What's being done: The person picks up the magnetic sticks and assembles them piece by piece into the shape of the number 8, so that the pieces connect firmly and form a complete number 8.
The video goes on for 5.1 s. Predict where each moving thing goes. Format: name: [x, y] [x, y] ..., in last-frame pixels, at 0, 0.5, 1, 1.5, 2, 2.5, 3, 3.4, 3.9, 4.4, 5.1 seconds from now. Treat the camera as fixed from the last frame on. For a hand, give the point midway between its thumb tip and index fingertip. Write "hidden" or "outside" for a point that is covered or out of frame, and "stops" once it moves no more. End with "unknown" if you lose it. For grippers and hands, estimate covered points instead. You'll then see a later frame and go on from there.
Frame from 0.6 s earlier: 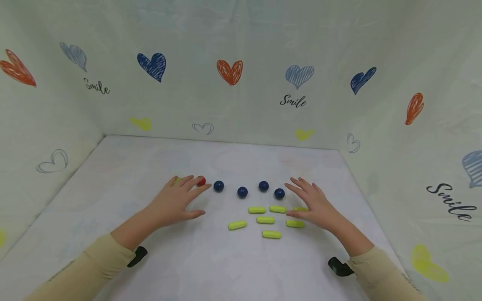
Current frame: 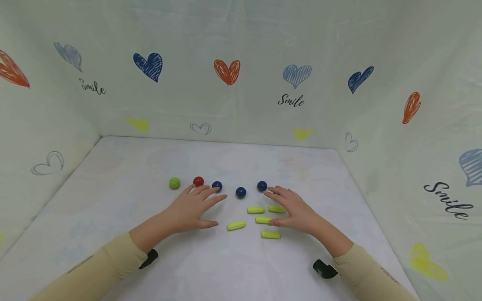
yellow-green magnetic stick: [236, 226] [236, 226] [236, 226] [236, 225] [229, 220] [215, 212] [203, 203] [197, 199] [190, 196] [188, 195] [193, 191]
left hand: [218, 213] [229, 223] [229, 230] [229, 231] [221, 225] [207, 215] [195, 207] [188, 203] [182, 200] [179, 199] [185, 196]
right hand: [265, 210] [254, 219] [251, 228] [249, 231] [247, 223] [236, 210] [224, 197] [216, 190] [211, 187] stops

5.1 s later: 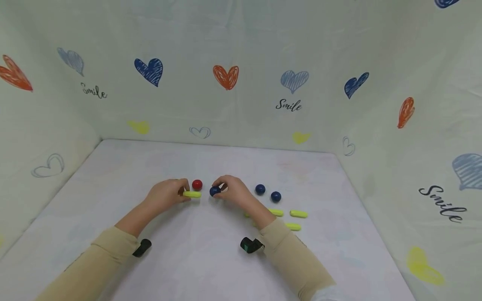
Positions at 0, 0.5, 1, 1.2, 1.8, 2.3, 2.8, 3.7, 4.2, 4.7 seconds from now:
yellow-green magnetic stick: [192, 194] [196, 195] [198, 195] [199, 193] [201, 193] [200, 195] [199, 197] [203, 193] [205, 193] [207, 195]
green magnetic ball: [173, 185] [173, 185] [173, 185] [173, 185] [173, 185] [173, 185] [174, 186] [181, 185] [187, 188] [191, 190]
left hand: [184, 199] [188, 199] [190, 199] [189, 196] [173, 190] [173, 190] [172, 191] [180, 190] [187, 192] [189, 195]

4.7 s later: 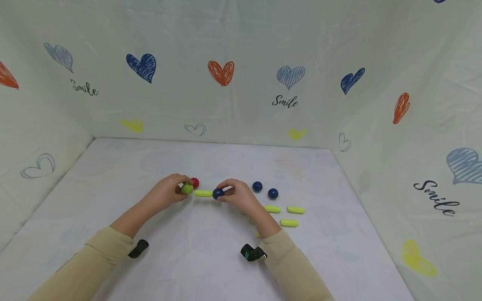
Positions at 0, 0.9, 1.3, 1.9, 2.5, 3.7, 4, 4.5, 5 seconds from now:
green magnetic ball: [188, 189] [191, 197] [192, 200] [195, 199] stops
yellow-green magnetic stick: hidden hidden hidden [250, 211] [250, 211] [238, 209] [229, 209] [214, 208] [205, 214]
left hand: [186, 194] [188, 201] [189, 204] [192, 204] [193, 203] [197, 200] [196, 198] [191, 199] [192, 198]
right hand: [214, 196] [215, 198] [215, 200] [225, 199] [239, 209] [231, 212] [221, 212] [207, 211] [198, 212]

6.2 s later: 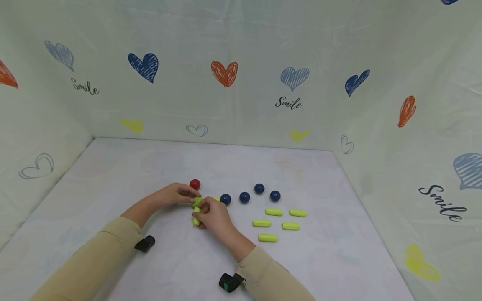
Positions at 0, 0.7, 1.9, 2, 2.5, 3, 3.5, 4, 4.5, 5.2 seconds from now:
dark blue magnetic ball: [244, 197] [244, 197] [245, 197] [245, 197] [244, 198] [249, 185] [255, 175] [262, 169] [263, 169] [257, 175]
right hand: [190, 213] [198, 210] [237, 198] [238, 198] [237, 199] [239, 196] [247, 182] [254, 170] [257, 171] [250, 178]

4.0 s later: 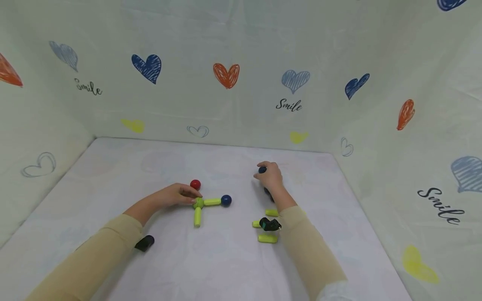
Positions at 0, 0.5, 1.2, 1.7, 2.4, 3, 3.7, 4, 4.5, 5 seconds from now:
dark blue magnetic ball: [262, 170] [264, 170] [258, 176] [249, 181] [236, 196] [221, 210] [209, 221] [206, 225] [202, 229] [200, 231]
right hand: [254, 171] [257, 172] [250, 179] [242, 187] [228, 201] [215, 217] [203, 226] [199, 230] [197, 233] [195, 235]

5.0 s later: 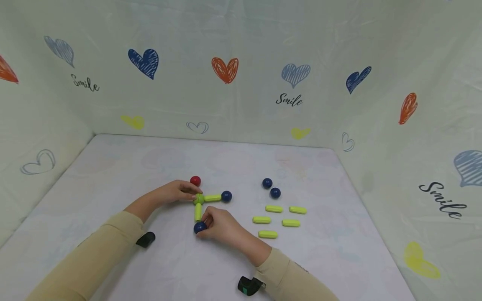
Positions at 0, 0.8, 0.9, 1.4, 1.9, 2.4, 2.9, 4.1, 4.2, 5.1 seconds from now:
yellow-green magnetic stick: [261, 220] [261, 220] [261, 220] [261, 220] [261, 220] [261, 220] [261, 219] [250, 217] [246, 217] [225, 215]
right hand: [195, 232] [197, 228] [197, 227] [199, 226] [219, 220] [241, 217] [251, 221] [242, 222] [238, 221] [217, 219]

